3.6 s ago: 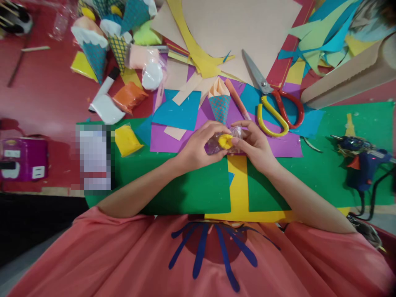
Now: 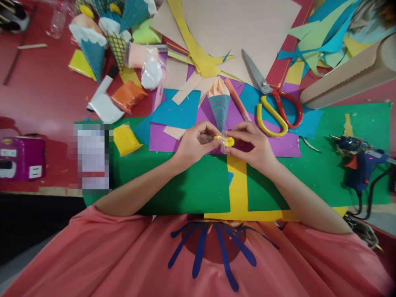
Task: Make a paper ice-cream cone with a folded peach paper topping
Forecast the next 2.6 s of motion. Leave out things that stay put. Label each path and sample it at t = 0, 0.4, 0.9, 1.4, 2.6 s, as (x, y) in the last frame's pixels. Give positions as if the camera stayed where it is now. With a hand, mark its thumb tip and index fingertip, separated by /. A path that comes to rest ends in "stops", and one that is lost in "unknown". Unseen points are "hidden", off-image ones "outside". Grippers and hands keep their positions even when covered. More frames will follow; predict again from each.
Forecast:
small lump of yellow clay: (229, 142) (234, 141) (234, 143) (236, 144) (250, 123)
small clear plastic wrapper: (222, 141) (220, 140) (219, 139) (221, 144) (177, 113)
left hand: (229, 143)/(217, 137) (228, 141)/(217, 135) (228, 140)/(216, 134) (232, 144)/(220, 140) (162, 95)/(168, 78)
right hand: (224, 150)/(221, 136) (230, 142)/(227, 138) (226, 147)/(223, 138) (229, 145)/(227, 146) (242, 126)/(241, 120)

